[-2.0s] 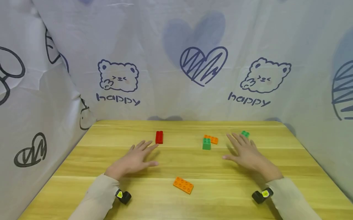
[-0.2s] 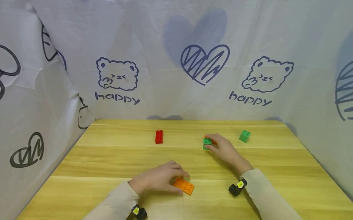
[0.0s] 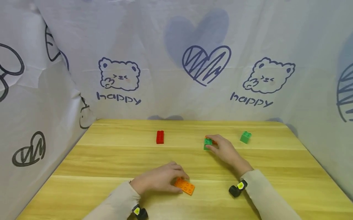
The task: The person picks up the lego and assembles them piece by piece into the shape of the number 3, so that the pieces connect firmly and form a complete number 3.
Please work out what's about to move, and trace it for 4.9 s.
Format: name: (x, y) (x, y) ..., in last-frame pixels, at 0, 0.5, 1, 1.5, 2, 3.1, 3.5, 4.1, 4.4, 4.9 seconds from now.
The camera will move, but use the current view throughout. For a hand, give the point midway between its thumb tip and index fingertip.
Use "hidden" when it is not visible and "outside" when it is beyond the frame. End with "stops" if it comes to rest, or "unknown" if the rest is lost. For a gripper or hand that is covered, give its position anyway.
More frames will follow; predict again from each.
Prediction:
flat orange lego plate: (185, 186) (186, 185) (186, 181) (185, 177) (185, 176) (185, 177) (183, 177) stops
green square lego brick: (208, 144) (208, 145) (208, 145) (209, 146) (206, 147) (194, 165) (191, 170) stops
left hand: (185, 182) (186, 182) (183, 177) (183, 174) stops
right hand: (203, 139) (204, 140) (204, 140) (204, 141) (202, 143) (189, 160) (186, 165) (185, 168) stops

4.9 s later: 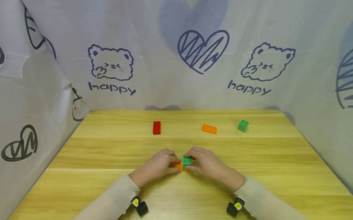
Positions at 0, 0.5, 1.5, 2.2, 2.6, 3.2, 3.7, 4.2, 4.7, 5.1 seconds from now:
red rectangular lego brick: (157, 128) (157, 128) (157, 128) (157, 128) (157, 128) (157, 127) (158, 126) (160, 127) (162, 128) (165, 128)
left hand: (179, 164) (179, 164) (177, 159) (166, 133) (163, 125) (159, 125) (157, 125) (160, 125) (162, 126) (165, 125)

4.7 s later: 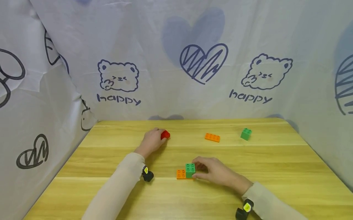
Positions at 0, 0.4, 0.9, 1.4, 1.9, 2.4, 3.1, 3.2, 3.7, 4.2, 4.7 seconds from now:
red rectangular lego brick: (165, 135) (169, 135) (172, 139) (177, 150) (182, 159) (186, 164) (186, 166) stops
left hand: (165, 134) (169, 133) (173, 137) (179, 148) (184, 156) (188, 161) (188, 163) stops

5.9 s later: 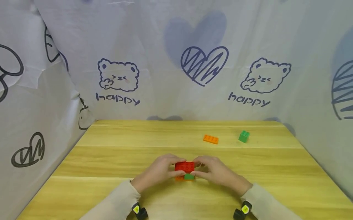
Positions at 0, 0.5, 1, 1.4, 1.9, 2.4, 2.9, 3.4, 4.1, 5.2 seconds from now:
green square lego brick: (244, 136) (244, 136) (244, 136) (244, 136) (244, 136) (244, 136) (243, 137) (242, 139) (239, 139) (226, 137)
right hand: (189, 166) (190, 165) (200, 151) (212, 141) (224, 134) (233, 134) (238, 134) (239, 135) (235, 134) (222, 134)

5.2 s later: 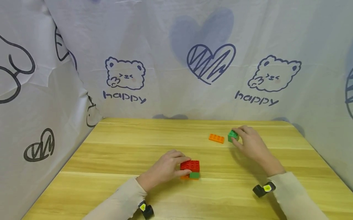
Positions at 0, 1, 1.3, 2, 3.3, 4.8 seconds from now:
green square lego brick: (233, 136) (213, 145) (207, 149) (199, 157) (196, 161) (196, 160)
right hand: (228, 133) (210, 141) (204, 145) (195, 152) (193, 157) (194, 156)

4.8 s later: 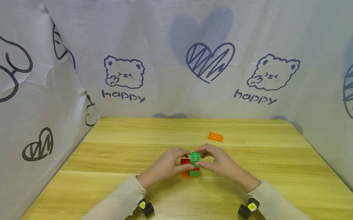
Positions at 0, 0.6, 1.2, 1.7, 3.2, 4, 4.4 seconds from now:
right hand: (193, 155) (193, 155) (199, 152) (206, 143) (212, 135) stops

